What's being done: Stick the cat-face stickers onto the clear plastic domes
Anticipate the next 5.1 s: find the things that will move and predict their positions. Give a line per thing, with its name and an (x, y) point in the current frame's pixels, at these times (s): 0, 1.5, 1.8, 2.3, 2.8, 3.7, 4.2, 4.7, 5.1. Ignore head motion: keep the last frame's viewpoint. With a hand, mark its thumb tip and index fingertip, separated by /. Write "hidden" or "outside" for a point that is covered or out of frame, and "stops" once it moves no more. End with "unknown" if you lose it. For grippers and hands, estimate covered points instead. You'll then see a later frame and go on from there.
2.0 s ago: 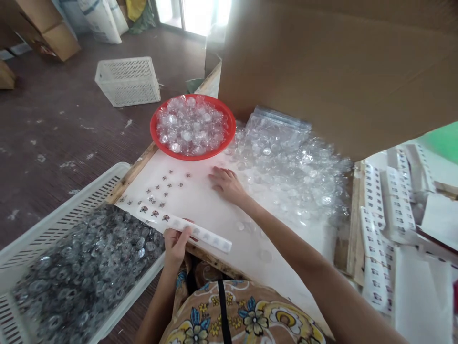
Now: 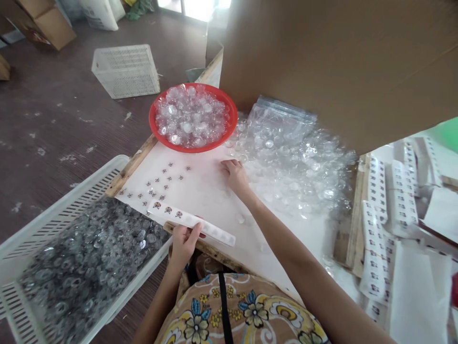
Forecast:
white sticker backing strip: (190, 222) (181, 216) (191, 224) stops
cat-face sticker: (179, 214) (180, 213) (209, 185) (204, 191) (200, 186) stops
left hand: (200, 223)/(203, 223) (203, 225)/(195, 239) (200, 227)/(203, 228) stops
right hand: (225, 170)/(220, 164) (181, 214)/(180, 216) (206, 188)/(209, 190) (207, 192)/(208, 192) (204, 185)/(202, 186) (201, 187)/(197, 181) (205, 202)/(200, 200) (208, 179)/(203, 173) (207, 177)/(201, 171)

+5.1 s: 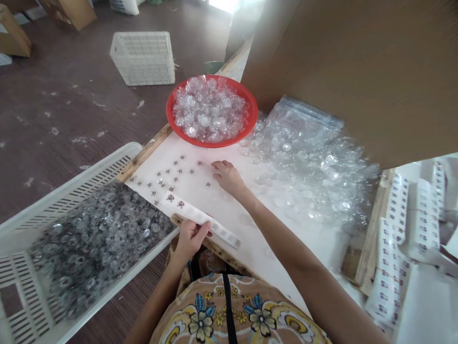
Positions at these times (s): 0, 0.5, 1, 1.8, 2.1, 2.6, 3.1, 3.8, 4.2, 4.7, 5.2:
cat-face sticker: (170, 198) (170, 196) (169, 196) (170, 196) (171, 196) (170, 196) (170, 195) (171, 196) (171, 195) (171, 196) (161, 196)
right hand: (218, 173)/(212, 166) (231, 182)/(225, 177) (228, 189)/(225, 181) (236, 198)/(233, 194) (238, 198)/(234, 193) (241, 194)/(238, 189) (250, 188)/(248, 180) (249, 187)/(246, 179) (257, 180)/(252, 176) (251, 188)/(244, 186) (232, 210)/(218, 204)

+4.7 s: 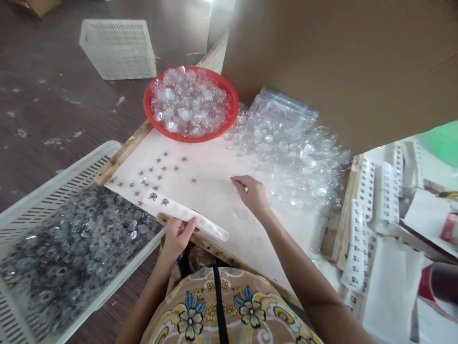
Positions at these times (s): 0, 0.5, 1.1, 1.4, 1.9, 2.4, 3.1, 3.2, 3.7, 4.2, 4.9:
cat-face sticker: (165, 202) (154, 201) (155, 200) (155, 201) (157, 199) (158, 199) stops
cat-face sticker: (153, 196) (142, 196) (144, 194) (144, 195) (146, 195) (147, 194) stops
right hand: (235, 181)/(229, 180) (218, 204)/(204, 200) (224, 205)/(218, 205) (222, 204)/(220, 208) (223, 188)/(223, 183) (227, 185)/(227, 179) (238, 188)/(238, 183) (240, 187)/(237, 184) (241, 186)/(243, 184) (234, 182)/(229, 176) (243, 174)/(242, 170)

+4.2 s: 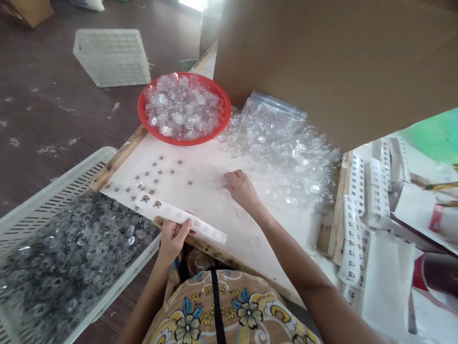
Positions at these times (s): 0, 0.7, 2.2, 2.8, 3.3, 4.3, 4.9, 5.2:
white sticker backing strip: (183, 218) (184, 218) (178, 224) (166, 216) (166, 223) (181, 232) (184, 229) (172, 224)
cat-face sticker: (157, 204) (159, 203) (148, 209) (164, 212) (163, 219) (168, 215) stops
cat-face sticker: (145, 199) (147, 197) (135, 203) (152, 207) (152, 215) (144, 217) (148, 210) (148, 209)
left hand: (193, 220)/(194, 220) (192, 220)/(194, 219) (183, 224)/(187, 224) (193, 228)/(188, 242) (193, 234)/(190, 242) (186, 233)/(190, 236) (189, 230)/(191, 233) (192, 229)/(191, 235)
right hand: (231, 184)/(225, 178) (239, 176)/(237, 172) (203, 198)/(200, 197) (163, 212)/(161, 211) (163, 218)/(161, 220) (181, 194)/(181, 195) (159, 202)/(158, 198) (148, 209)/(149, 209)

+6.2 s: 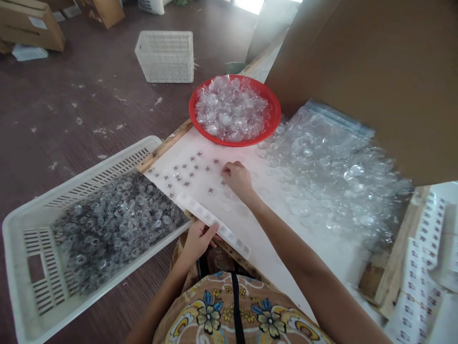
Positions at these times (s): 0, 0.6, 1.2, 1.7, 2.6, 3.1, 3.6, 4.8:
white sticker backing strip: hidden (194, 257) (212, 212) (185, 205) (187, 217) (187, 214) (183, 215) (185, 217)
cat-face sticker: hidden hidden hidden (222, 207) (234, 180) stops
cat-face sticker: hidden hidden hidden (213, 207) (220, 217) (220, 214) (217, 212) (222, 195)
cat-face sticker: hidden hidden hidden (203, 205) (210, 217) (210, 213) (209, 213) (210, 218)
cat-face sticker: hidden hidden hidden (193, 205) (201, 217) (201, 213) (200, 213) (201, 217)
cat-face sticker: hidden hidden hidden (181, 204) (190, 216) stops
cat-face sticker: hidden hidden hidden (169, 204) (180, 215) stops
left hand: (221, 225)/(218, 228) (210, 235)/(212, 231) (204, 207)/(204, 196) (201, 205)/(202, 199) (199, 215)/(198, 211) (199, 213)/(198, 209) (197, 212)/(195, 206) (200, 216)/(199, 212)
right hand: (226, 173)/(223, 173) (229, 185)/(227, 184) (204, 231)/(206, 228) (221, 208)/(220, 203) (237, 179)/(238, 181) (233, 179)/(230, 174) (219, 211)/(218, 213) (225, 195)/(224, 196)

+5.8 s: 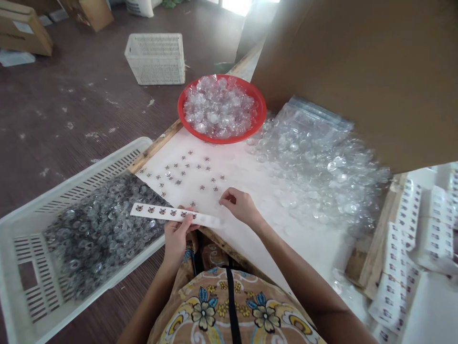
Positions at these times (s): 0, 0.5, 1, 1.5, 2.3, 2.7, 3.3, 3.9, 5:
white sticker backing strip: (177, 215) (181, 213) (187, 211) (188, 213) (191, 213) (197, 212) (202, 214) (199, 210) (208, 217)
cat-face sticker: (194, 216) (196, 214) (202, 214) (227, 191) (227, 195) stops
cat-face sticker: (183, 214) (186, 212) (193, 211) (195, 212) (198, 213) (203, 212) (230, 181) (227, 185) (227, 185)
cat-face sticker: (172, 212) (175, 211) (182, 209) (183, 210) (188, 211) (194, 209) (197, 210) (199, 209) (234, 177)
left hand: (192, 215)/(193, 210) (194, 213)/(194, 206) (191, 210)/(198, 204) (193, 212)/(199, 207) (197, 212)/(195, 199) (193, 209)/(198, 208) (195, 210)/(199, 208) (195, 209)/(194, 199) (194, 209)/(200, 206)
right hand: (223, 199)/(224, 201) (221, 198)/(214, 194) (207, 208)/(207, 212) (229, 191)/(228, 192) (206, 213)/(204, 207) (209, 212)/(204, 214) (231, 183)/(230, 184) (202, 211)/(200, 209) (236, 177)/(233, 171)

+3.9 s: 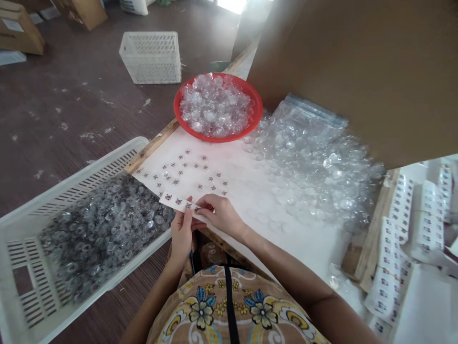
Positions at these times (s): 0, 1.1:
white sticker backing strip: (197, 209) (206, 216)
cat-face sticker: (197, 208) (231, 176)
left hand: (193, 209)/(191, 198) (192, 209)/(197, 205)
right hand: (200, 210)/(197, 209) (233, 176)/(231, 169)

